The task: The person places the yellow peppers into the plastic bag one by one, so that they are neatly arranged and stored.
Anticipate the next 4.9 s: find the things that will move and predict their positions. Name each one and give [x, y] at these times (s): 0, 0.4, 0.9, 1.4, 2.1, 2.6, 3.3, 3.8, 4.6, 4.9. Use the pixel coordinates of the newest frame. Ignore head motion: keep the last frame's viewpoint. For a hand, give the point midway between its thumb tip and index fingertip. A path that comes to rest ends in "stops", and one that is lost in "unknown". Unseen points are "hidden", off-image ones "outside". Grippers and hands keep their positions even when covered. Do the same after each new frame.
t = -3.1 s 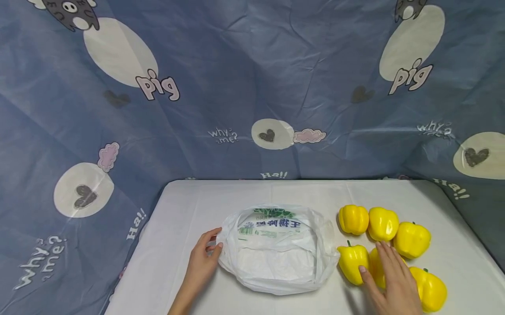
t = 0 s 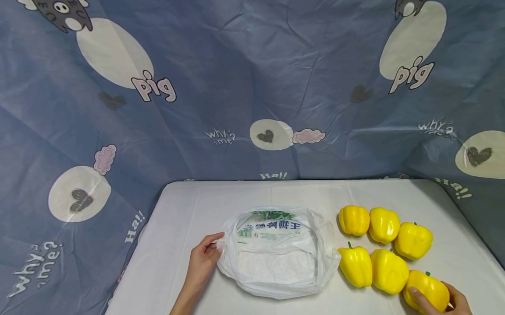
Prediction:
yellow bell pepper: [427, 292] [428, 294] [432, 291] [433, 285] [421, 273] [404, 265] [373, 257] [351, 254] [322, 246] [313, 246]
right hand: [425, 289] [427, 289] [433, 289] [434, 281] [422, 268] [404, 256] [368, 249] [344, 245] [312, 242] [304, 242]

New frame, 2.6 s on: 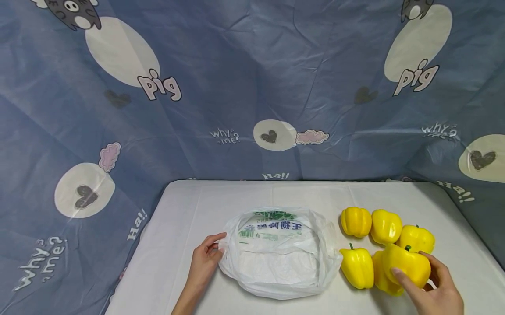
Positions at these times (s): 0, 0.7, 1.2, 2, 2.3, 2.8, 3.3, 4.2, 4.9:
yellow bell pepper: [406, 267] [375, 258] [353, 255] [324, 247] [316, 246] [304, 242] [294, 236] [273, 227] [262, 228]
right hand: [406, 258] [370, 250] [346, 246] [315, 242] [306, 243] [295, 241] [286, 233] [265, 227] [256, 228]

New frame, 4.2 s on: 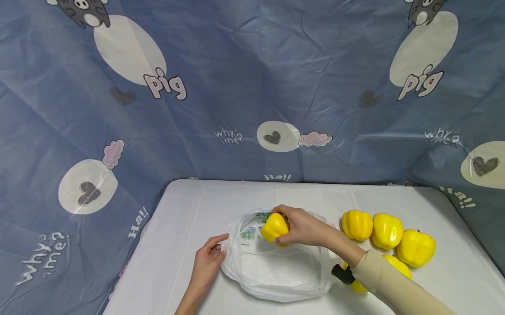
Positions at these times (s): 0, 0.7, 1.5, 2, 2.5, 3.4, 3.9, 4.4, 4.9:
yellow bell pepper: [275, 228] [264, 229] [258, 228] stops
right hand: [267, 228] [257, 229] [251, 226] [253, 221] [254, 221] [262, 218] [266, 221] [274, 231] [284, 238]

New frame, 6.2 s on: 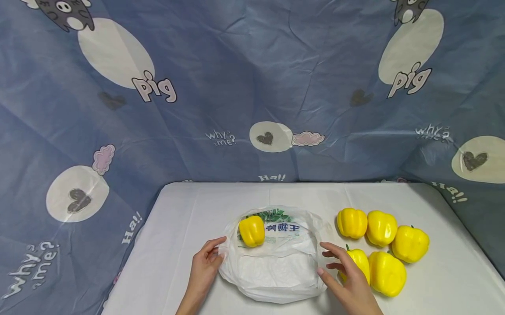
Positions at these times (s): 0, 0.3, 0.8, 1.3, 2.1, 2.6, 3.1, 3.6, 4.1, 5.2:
yellow bell pepper: [387, 274] [387, 274] [387, 274] [387, 274] [387, 274] [387, 272] [385, 271] [385, 271] [391, 272] [393, 256]
right hand: [313, 255] [324, 257] [340, 258] [366, 260] [387, 264] [389, 265] [384, 264] [385, 264] [397, 267] [398, 253]

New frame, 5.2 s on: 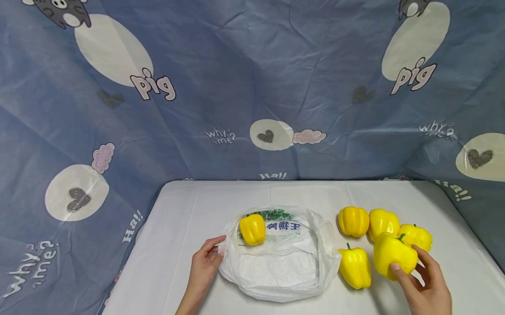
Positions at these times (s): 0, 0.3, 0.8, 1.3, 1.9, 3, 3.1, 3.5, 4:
yellow bell pepper: [395, 256] [387, 253] [365, 250] [345, 249] [330, 248] [305, 246] [303, 245] [296, 241] [287, 232]
right hand: [400, 253] [390, 249] [365, 243] [345, 243] [327, 241] [299, 237] [298, 236] [291, 233] [282, 224]

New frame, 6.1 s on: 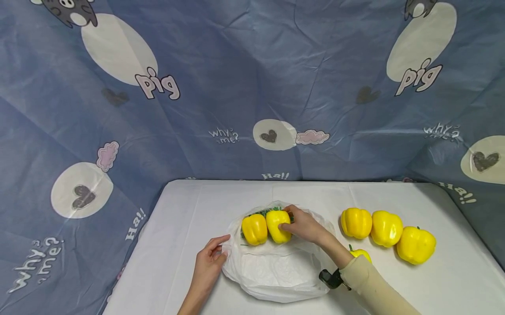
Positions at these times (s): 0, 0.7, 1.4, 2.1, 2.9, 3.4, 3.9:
right hand: [276, 219] [276, 220] [279, 219] [286, 225] [296, 234] [306, 239] [318, 245]

